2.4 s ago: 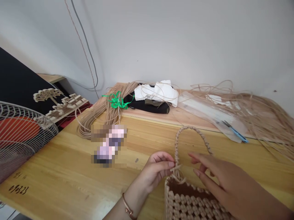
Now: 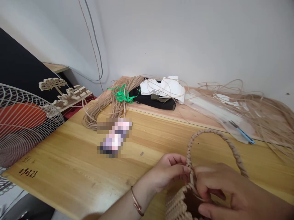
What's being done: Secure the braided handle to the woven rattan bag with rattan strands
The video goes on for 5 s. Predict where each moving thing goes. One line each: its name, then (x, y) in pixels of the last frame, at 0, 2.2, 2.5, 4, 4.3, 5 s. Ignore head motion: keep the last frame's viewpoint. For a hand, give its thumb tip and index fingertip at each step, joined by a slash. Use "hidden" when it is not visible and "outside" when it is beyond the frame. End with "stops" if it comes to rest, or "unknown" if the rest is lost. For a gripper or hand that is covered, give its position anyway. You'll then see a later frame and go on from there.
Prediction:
woven rattan bag with braided handle: (195, 205) (208, 210) (208, 209) hidden hidden (232, 218)
left hand: (192, 171)/(189, 168) (193, 208)/(201, 164) (193, 202)/(199, 162) (119, 150)/(112, 135) (122, 149)/(114, 134) outside/(215, 204)
right hand: (202, 202)/(212, 207) (214, 172)/(211, 179) (210, 169)/(206, 171) unknown

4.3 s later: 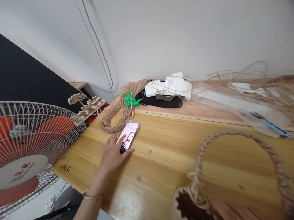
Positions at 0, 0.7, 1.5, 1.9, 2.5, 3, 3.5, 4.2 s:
woven rattan bag with braided handle: hidden (240, 214) (208, 194) (203, 192) (200, 191) (200, 181) (207, 188) (204, 205)
left hand: (132, 148)/(125, 135) outside/(219, 198) outside outside outside outside/(214, 208) (224, 215)/(217, 183) (237, 197)/(211, 189)

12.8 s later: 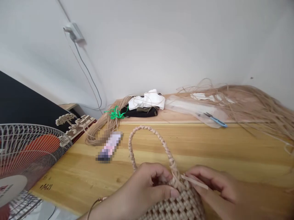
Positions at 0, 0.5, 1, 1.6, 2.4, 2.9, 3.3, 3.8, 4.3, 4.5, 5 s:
woven rattan bag with braided handle: (172, 202) outside outside outside outside outside outside outside stops
left hand: (180, 195)/(173, 191) (187, 210)/(192, 214) outside outside outside outside outside outside outside outside (192, 214)/outside
right hand: (186, 175)/(183, 186) (204, 213)/(199, 209) (203, 217)/outside (199, 210)/outside outside (214, 213)/(210, 208) outside outside outside outside outside/(194, 211)

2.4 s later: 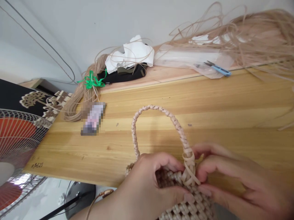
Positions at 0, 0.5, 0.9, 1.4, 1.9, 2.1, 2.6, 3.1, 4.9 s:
woven rattan bag with braided handle: (179, 197) (180, 196) (179, 195) (178, 200) (179, 201) (179, 201) (180, 201) (182, 203) (196, 150)
left hand: (194, 196)/(182, 174) (195, 208)/(177, 178) (193, 207)/(180, 179) (191, 191)/(178, 183) (191, 188)/(186, 182) (186, 181)/(185, 182) (185, 173)/(185, 179) (177, 183)/(184, 187) unknown
right hand: (200, 182)/(202, 185) (209, 166)/(204, 160) (208, 189)/(203, 179) (202, 186)/(197, 177) (197, 182)/(198, 176) (198, 183)/(197, 177) (193, 185)/(187, 167) (192, 200)/(189, 161) (211, 166)/(204, 170)

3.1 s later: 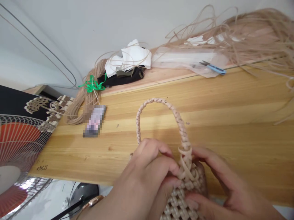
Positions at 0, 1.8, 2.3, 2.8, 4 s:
woven rattan bag with braided handle: (179, 196) (192, 147) (192, 147) (195, 139) hidden
right hand: (190, 194)/(185, 157) (208, 162)/(200, 164) (210, 170)/(202, 175) (207, 156)/(210, 138) unknown

